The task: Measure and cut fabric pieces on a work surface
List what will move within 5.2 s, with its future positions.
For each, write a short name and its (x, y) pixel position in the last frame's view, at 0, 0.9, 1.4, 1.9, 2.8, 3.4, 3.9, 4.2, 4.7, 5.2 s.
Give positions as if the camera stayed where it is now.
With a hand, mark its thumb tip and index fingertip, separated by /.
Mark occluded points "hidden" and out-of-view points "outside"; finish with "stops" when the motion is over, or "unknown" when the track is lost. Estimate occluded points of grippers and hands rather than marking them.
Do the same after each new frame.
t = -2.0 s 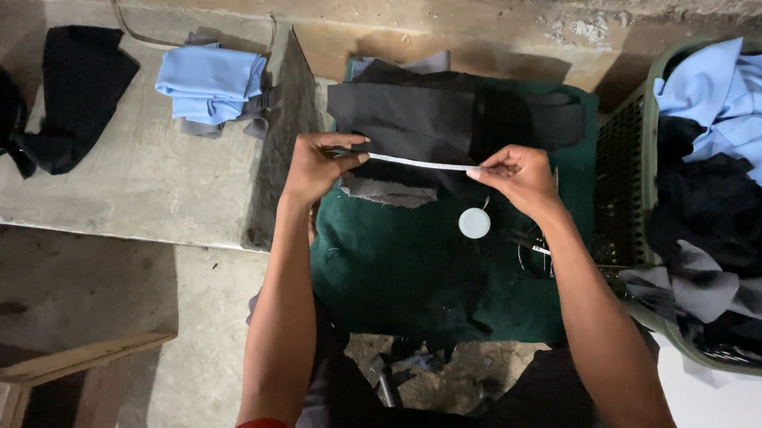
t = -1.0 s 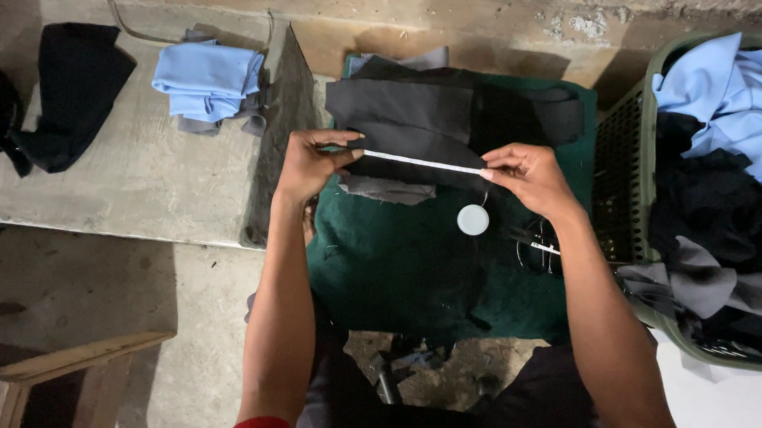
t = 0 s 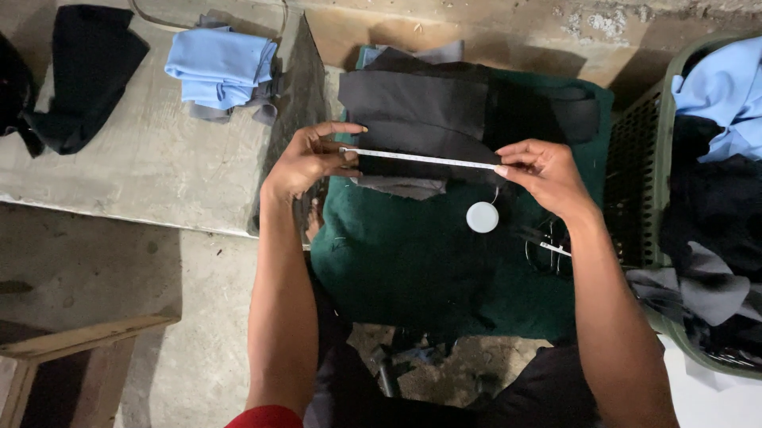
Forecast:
left hand: (355, 156)/(360, 131) (352, 152)/(360, 130) (356, 156)/(359, 133) (367, 153)/(360, 136) (365, 152)/(358, 136) (361, 143)/(361, 133) (362, 183)/(356, 147) (357, 183)/(361, 154) (353, 176)/(355, 164) (361, 175)/(365, 158)

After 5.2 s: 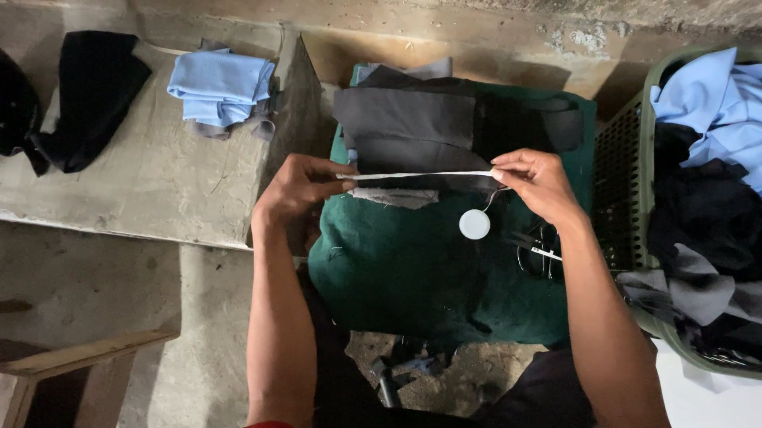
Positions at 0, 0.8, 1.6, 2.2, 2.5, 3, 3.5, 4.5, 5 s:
curved dark gray fabric piece: (416, 160) (416, 160) (416, 160) (416, 160) (416, 160) (416, 160) (416, 160) (442, 175) (445, 172)
left hand: (354, 185)/(358, 169) (349, 169)/(353, 168) (350, 168)/(353, 163) (352, 167)/(352, 162) (354, 167)/(353, 162) (352, 168)/(353, 162) (421, 157)/(416, 137) (463, 176)/(480, 154) (462, 175)/(481, 156)

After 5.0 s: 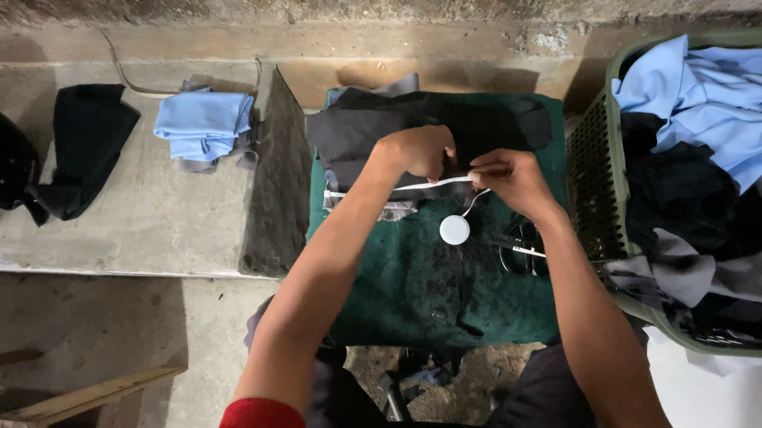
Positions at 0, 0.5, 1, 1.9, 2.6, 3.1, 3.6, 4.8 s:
white retractable tape measure: (455, 229) (457, 230) (440, 205) stops
curved dark gray fabric piece: (413, 182) (409, 175) (427, 217) (404, 259) (406, 251) (401, 234) (415, 243) (406, 259)
left hand: (436, 182)/(453, 162) (438, 154)/(457, 118) (424, 216)/(439, 148) (431, 219)/(444, 179) (426, 196)/(425, 171) (449, 227)/(436, 183) (459, 253)/(457, 191) (457, 267)/(471, 193)
right hand: (472, 180)/(472, 163) (487, 164)/(490, 155) (461, 196)/(463, 185) (475, 220)/(452, 226) (479, 217)/(452, 217) (479, 252)/(460, 231) (477, 239)/(481, 218) (467, 230)/(464, 227)

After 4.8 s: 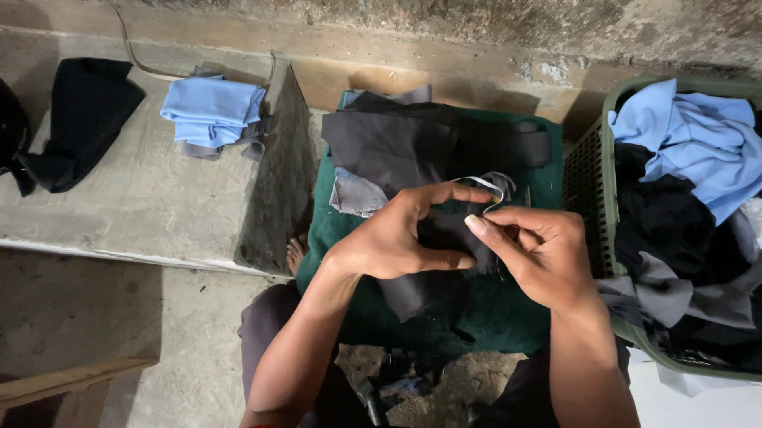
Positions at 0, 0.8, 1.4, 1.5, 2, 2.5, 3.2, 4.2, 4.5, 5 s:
curved dark gray fabric piece: (438, 244) (439, 239) (437, 263) (432, 257) (417, 259) (408, 253) (406, 295) (397, 296) (397, 300) (398, 273)
large black-handled scissors: (527, 199) (527, 199) (527, 199) (527, 199) (527, 199) (527, 199) (517, 264) hidden hidden hidden
small white thread snips: hidden hidden (516, 265) (516, 265) (520, 262) (546, 211) (530, 219) stops
left hand: (474, 261)/(493, 192) (464, 257)/(483, 193) (460, 271)/(490, 209) (455, 273)/(479, 211) (445, 268)/(457, 202) (435, 262)/(442, 201) (432, 270)/(434, 188) (426, 266)/(431, 197) (431, 274)/(437, 201) (432, 290)/(441, 213)
right hand: (481, 230)/(478, 227) (491, 245)/(488, 243) (529, 240)/(521, 253) (535, 249)/(532, 241) (522, 270)/(534, 260) (539, 209)/(555, 208) (516, 257)/(548, 236) (612, 417)/(482, 344) (586, 414)/(477, 344) (554, 395)/(454, 324)

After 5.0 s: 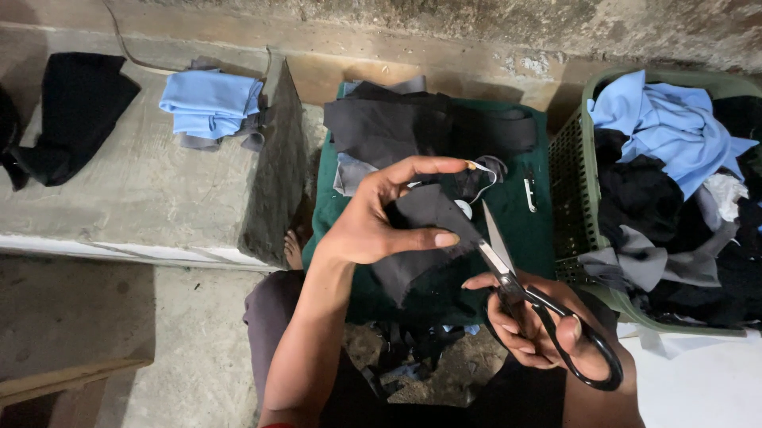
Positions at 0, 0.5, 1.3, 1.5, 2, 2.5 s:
curved dark gray fabric piece: (423, 226) (386, 217) (385, 222) (381, 214) stops
large black-handled scissors: (514, 288) (470, 276) (465, 282) stops
left hand: (454, 239)/(461, 169) (410, 230)/(408, 158) (408, 240)/(414, 175) (409, 229)/(413, 165) stops
right hand: (567, 318)/(467, 282) (512, 306)/(434, 274) (513, 322)/(427, 281) (482, 334)/(427, 274) (486, 314)/(432, 276) (478, 308)/(436, 276)

